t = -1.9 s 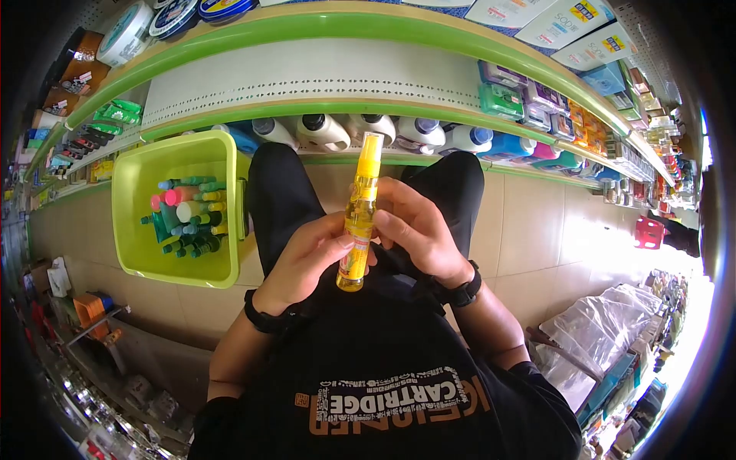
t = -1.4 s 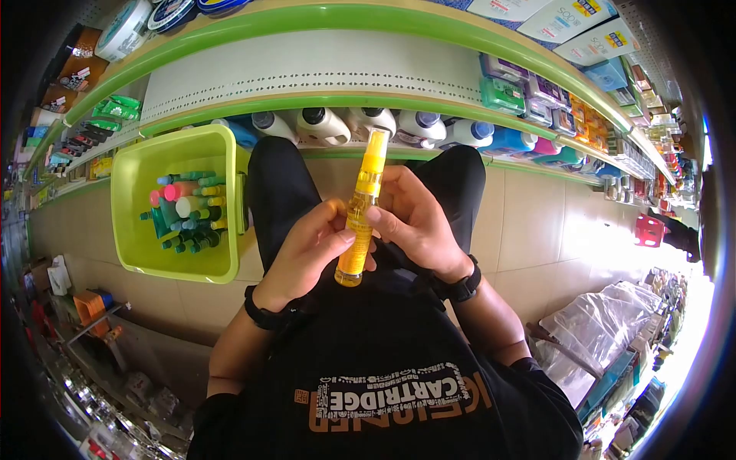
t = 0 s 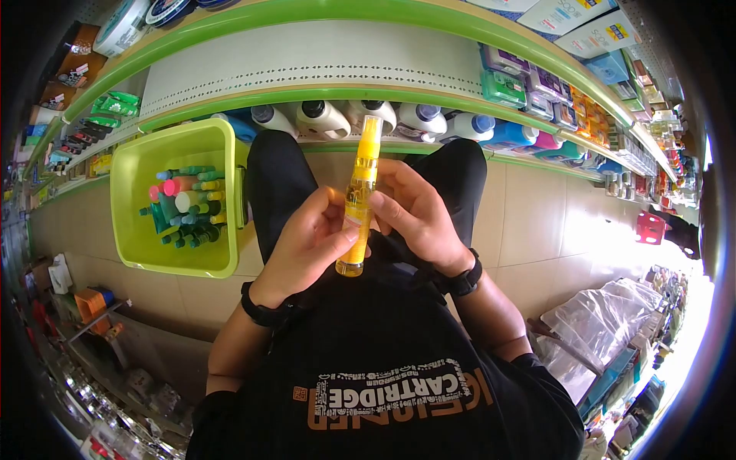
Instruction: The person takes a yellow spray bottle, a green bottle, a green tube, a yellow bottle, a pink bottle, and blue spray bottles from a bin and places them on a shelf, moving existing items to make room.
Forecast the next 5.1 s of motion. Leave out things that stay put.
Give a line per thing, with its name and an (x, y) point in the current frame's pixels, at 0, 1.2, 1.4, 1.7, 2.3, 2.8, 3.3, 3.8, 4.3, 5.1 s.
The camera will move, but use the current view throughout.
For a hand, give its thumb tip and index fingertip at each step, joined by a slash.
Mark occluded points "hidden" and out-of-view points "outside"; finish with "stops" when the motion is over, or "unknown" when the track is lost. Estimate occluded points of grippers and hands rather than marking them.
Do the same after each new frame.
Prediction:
yellow spray bottle: (360, 199) (364, 200) (364, 200) (365, 201) (366, 201) (357, 193) (317, 194) (186, 209) (197, 227) (217, 210)
left hand: (358, 229)/(361, 214) (363, 230)/(360, 218) (364, 232)/(361, 219) (366, 235)/(360, 219) (370, 244)/(357, 223) (368, 234)/(360, 214) (278, 182)/(295, 165) (158, 212)/(153, 201) (190, 229)/(184, 224) (214, 216)/(212, 208)

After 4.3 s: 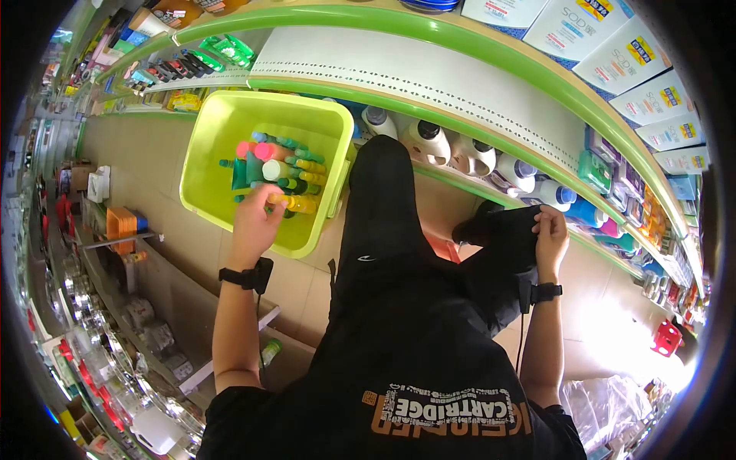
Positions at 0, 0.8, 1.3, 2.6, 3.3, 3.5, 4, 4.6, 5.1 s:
yellow spray bottle: (293, 202) (308, 191) (306, 201) stops
green bottle with pale label: hidden hidden hidden (245, 220) (515, 233) (534, 223) (507, 211) (473, 208) (496, 183)
left hand: (284, 201)/(279, 194) (302, 195)/(303, 187) (284, 193)/(279, 185) (218, 222)/(215, 221) (498, 222)/(493, 195) (493, 258)/(493, 245) (478, 258)/(486, 241) (475, 257)/(481, 224) (489, 227)/(482, 192)
right hand: (546, 213)/(542, 208) (544, 210)/(540, 207) (542, 212)/(539, 208) (532, 210)/(530, 204) (506, 248)/(499, 226) (528, 226)/(515, 216) (516, 231)/(498, 210) (471, 235)/(488, 203) (533, 215)/(531, 195)

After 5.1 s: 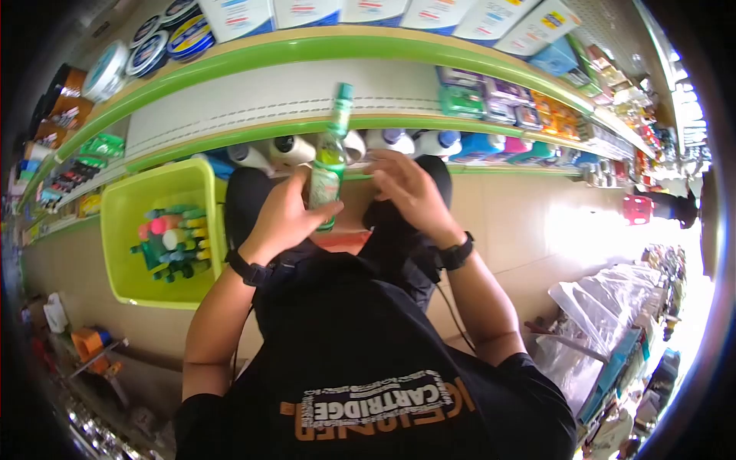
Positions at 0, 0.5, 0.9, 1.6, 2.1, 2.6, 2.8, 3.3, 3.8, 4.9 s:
green bottle with pale label: (330, 163) (418, 142) (409, 91) (409, 83) (402, 75) (397, 70) stops
green bottle with lime label: hidden hidden hidden hidden hidden hidden hidden (172, 270) (150, 293) (326, 135)
left hand: (339, 206)/(321, 178) (334, 211)/(323, 184) (310, 234)/(307, 220) (316, 232)/(314, 221) (321, 241)/(316, 228) (201, 246)/(199, 237) (160, 259)/(153, 254) (176, 276)/(169, 273) (120, 299)/(118, 299) (341, 139)/(334, 131)
right hand: (379, 174)/(373, 156) (420, 129)/(418, 132) (416, 67)/(418, 68) (411, 68)/(417, 55) (404, 62)/(410, 52) (400, 57)/(406, 47) (412, 59)/(424, 47) (412, 135)/(409, 127) (341, 177)/(335, 173) (413, 121)/(410, 118)

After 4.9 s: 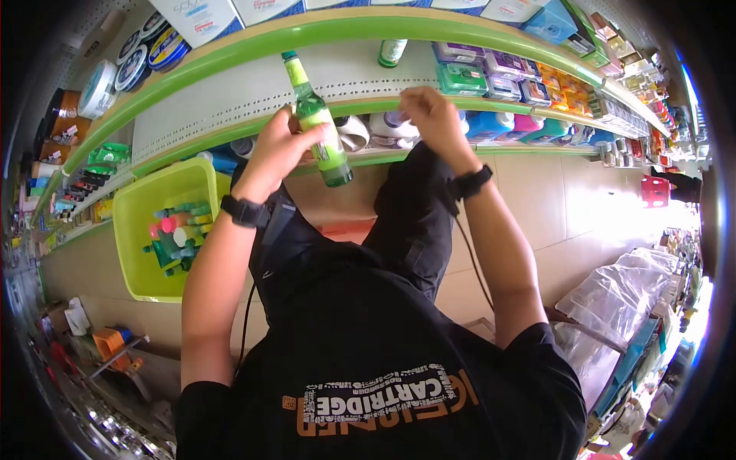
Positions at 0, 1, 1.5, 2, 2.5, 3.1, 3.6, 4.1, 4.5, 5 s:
green bottle with pale label: (392, 52) hidden hidden (389, 70) (392, 69) (387, 60) stops
green bottle with lime label: (315, 123) hidden hidden (366, 70) (366, 72) (363, 74) (368, 67) stops
green bottle with lime label: hidden hidden hidden hidden hidden hidden hidden (182, 267) (147, 293) (249, 226)
left hand: (327, 127)/(322, 119) (370, 59)/(364, 52) (376, 58)/(368, 45) (380, 63)/(369, 43) (380, 77)/(368, 51) (364, 86)/(349, 55) (175, 248)/(168, 245) (180, 273)/(176, 272) (133, 292)/(130, 296) (202, 190)/(214, 204)
right hand: (407, 102)/(403, 98) (396, 46)/(396, 39) (390, 51)/(393, 38) (386, 61)/(388, 37) (386, 60)/(387, 41) (402, 59)/(407, 43) (411, 146)/(412, 146) (402, 147)/(405, 148) (388, 152)/(388, 151) (273, 262)/(264, 209)

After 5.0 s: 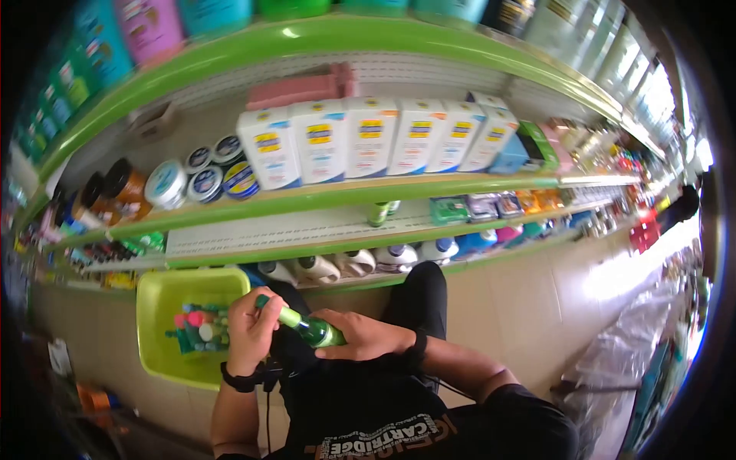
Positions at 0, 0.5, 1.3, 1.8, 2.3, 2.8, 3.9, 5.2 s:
green bottle with lime label: (306, 327) (366, 284) (354, 299) (350, 299) (344, 290) (361, 296) (416, 229) (400, 210)
left hand: (278, 298)/(282, 309) (362, 317)/(359, 287) (345, 327)/(348, 319) (349, 332)/(349, 319) (342, 323)/(345, 305) (345, 323)/(374, 322) (356, 335)/(348, 315) (382, 216)/(369, 191)
right hand: (320, 353)/(312, 317) (371, 292)/(362, 277) (363, 298)/(353, 295) (358, 300)/(348, 293) (357, 289)/(347, 273) (372, 288)/(354, 274) (410, 236)/(421, 221) (398, 214)/(411, 189)

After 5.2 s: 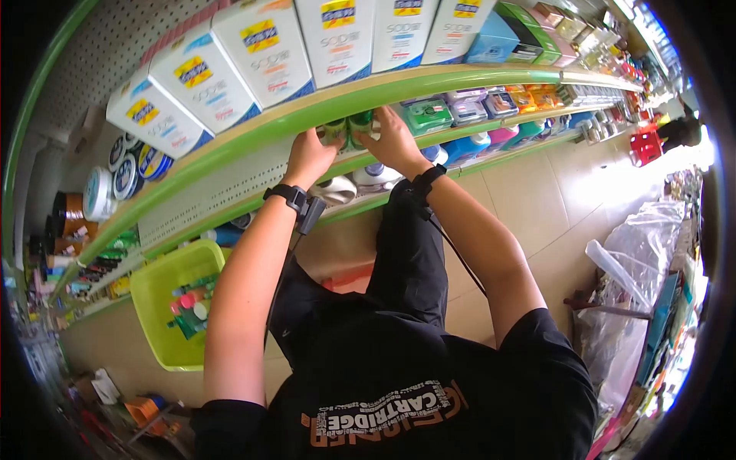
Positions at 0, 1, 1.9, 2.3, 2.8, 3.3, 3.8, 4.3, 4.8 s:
teal Rejoice tube: (186, 328) (186, 328) (186, 328) (188, 316) (171, 337) (225, 318) (308, 263) (317, 244) (339, 265)
left hand: (341, 137)/(320, 111) (344, 141)/(327, 119) (176, 330)/(170, 331) (190, 325)/(187, 327) (158, 349)/(156, 349) (170, 323)/(173, 325) (301, 296)/(303, 276) (332, 314)/(333, 284) (330, 309)/(307, 285)
right hand: (359, 132)/(370, 98) (358, 140)/(362, 111) (374, 196)/(372, 190) (376, 197)/(374, 193) (374, 197)/(373, 194) (296, 297)/(283, 274) (321, 285)/(319, 266) (330, 267)/(324, 249) (339, 267)/(337, 245)

